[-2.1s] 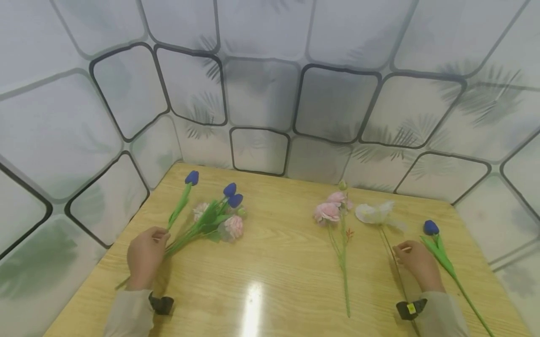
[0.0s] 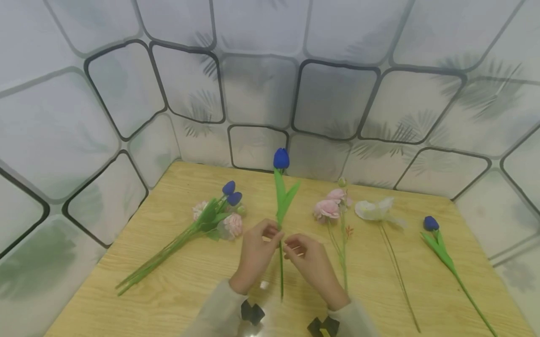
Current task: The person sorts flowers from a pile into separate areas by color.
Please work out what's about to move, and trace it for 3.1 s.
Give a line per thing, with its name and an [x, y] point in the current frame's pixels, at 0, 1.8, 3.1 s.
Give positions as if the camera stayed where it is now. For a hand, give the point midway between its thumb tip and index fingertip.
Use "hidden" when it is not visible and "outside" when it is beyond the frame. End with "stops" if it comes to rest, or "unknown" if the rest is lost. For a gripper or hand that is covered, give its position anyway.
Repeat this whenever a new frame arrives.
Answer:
blue tulip: [280, 215] [306, 207] [428, 220]
right hand: [284, 246] [305, 243] [425, 251]

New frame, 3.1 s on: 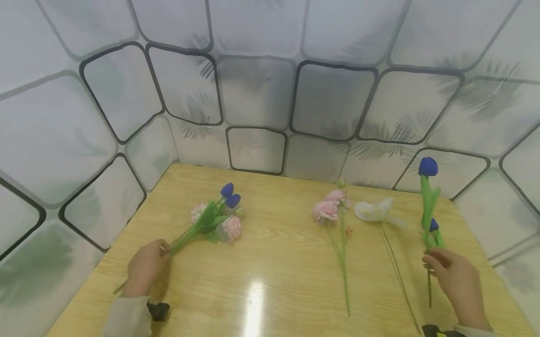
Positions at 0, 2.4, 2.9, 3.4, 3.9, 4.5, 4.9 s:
blue tulip: [427, 223] hidden hidden [458, 262] stops
blue tulip: [202, 220] [194, 223] [190, 220] [191, 207] [209, 203] [240, 209] [254, 213]
left hand: [169, 253] [174, 248] [174, 244] [184, 235] [204, 235] [234, 242] [249, 245]

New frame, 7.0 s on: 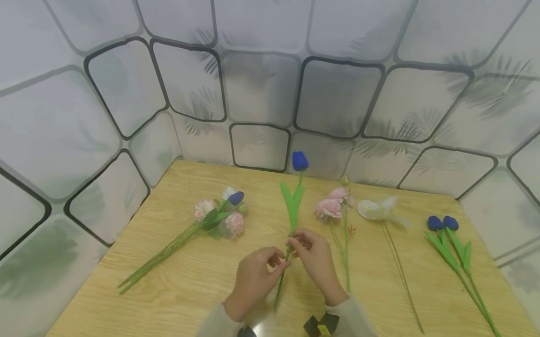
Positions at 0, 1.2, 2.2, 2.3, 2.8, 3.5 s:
blue tulip: [293, 225] [352, 216] [413, 223] [415, 226] [438, 233] [464, 246]
left hand: [286, 260] [187, 234] [180, 244] [179, 243] stops
right hand: [289, 239] [349, 231] [408, 235] [409, 236] [433, 245] [465, 255]

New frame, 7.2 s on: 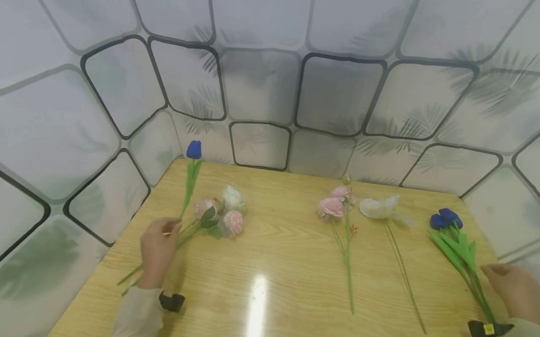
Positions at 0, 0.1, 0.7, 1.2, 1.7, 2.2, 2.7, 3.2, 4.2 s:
blue tulip: [186, 201] [190, 200] [220, 205] [242, 208] [265, 213] [276, 217] [280, 221] [287, 220] [344, 208]
left hand: [179, 222] [182, 222] [211, 227] [241, 231] [266, 237] [284, 243] [292, 247] [290, 245] [193, 232]
right hand: [487, 273] [488, 269] [466, 241] [398, 229] [330, 242] [293, 256] [292, 258] [296, 257] [348, 244]

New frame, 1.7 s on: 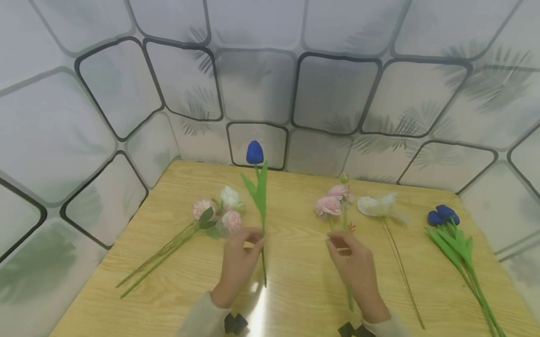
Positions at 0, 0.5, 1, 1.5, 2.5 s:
blue tulip: [262, 213] [274, 217] [278, 221] [285, 219] [341, 207]
left hand: [264, 237] [282, 242] [290, 246] [288, 244] [192, 232]
right hand: [328, 240] [292, 255] [291, 257] [294, 256] [346, 242]

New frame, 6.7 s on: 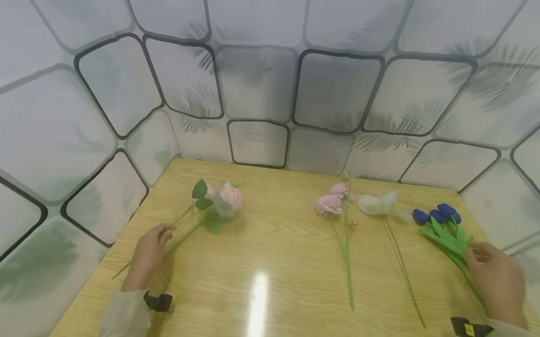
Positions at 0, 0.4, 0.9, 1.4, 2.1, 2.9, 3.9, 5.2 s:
pink flower stem with two blooms: [183, 221] [185, 212] [210, 208] [246, 210] [279, 214] [286, 215] [312, 216] [342, 227]
left hand: [172, 230] [185, 220] [215, 215] [248, 221] [279, 225] [281, 226] [194, 235] [168, 253]
right hand: [471, 249] [442, 233] [388, 219] [338, 227] [277, 248] [283, 249] [307, 247] [341, 257]

